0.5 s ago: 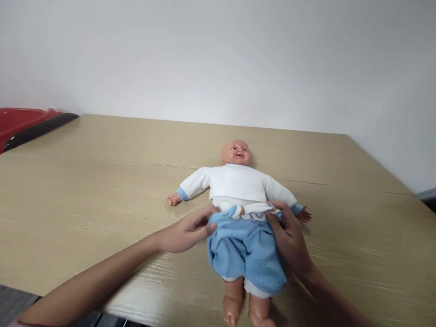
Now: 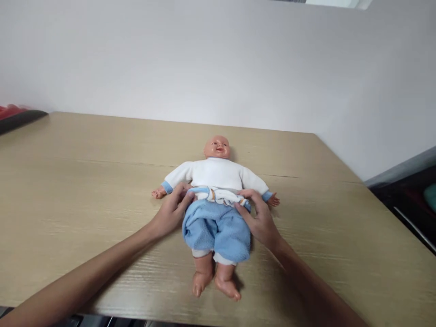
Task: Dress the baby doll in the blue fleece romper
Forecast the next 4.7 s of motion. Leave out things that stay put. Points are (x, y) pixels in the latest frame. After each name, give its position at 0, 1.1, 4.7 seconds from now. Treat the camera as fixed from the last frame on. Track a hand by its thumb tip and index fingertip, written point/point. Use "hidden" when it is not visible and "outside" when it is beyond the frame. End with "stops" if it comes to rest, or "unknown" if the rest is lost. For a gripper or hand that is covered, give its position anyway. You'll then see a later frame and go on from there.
blue fleece romper: (217, 223) (216, 196) (215, 216)
left hand: (195, 193)/(195, 199) (205, 166)/(200, 171) unknown
right hand: (237, 204)/(238, 200) (227, 170)/(223, 171) (246, 191)/(242, 189)

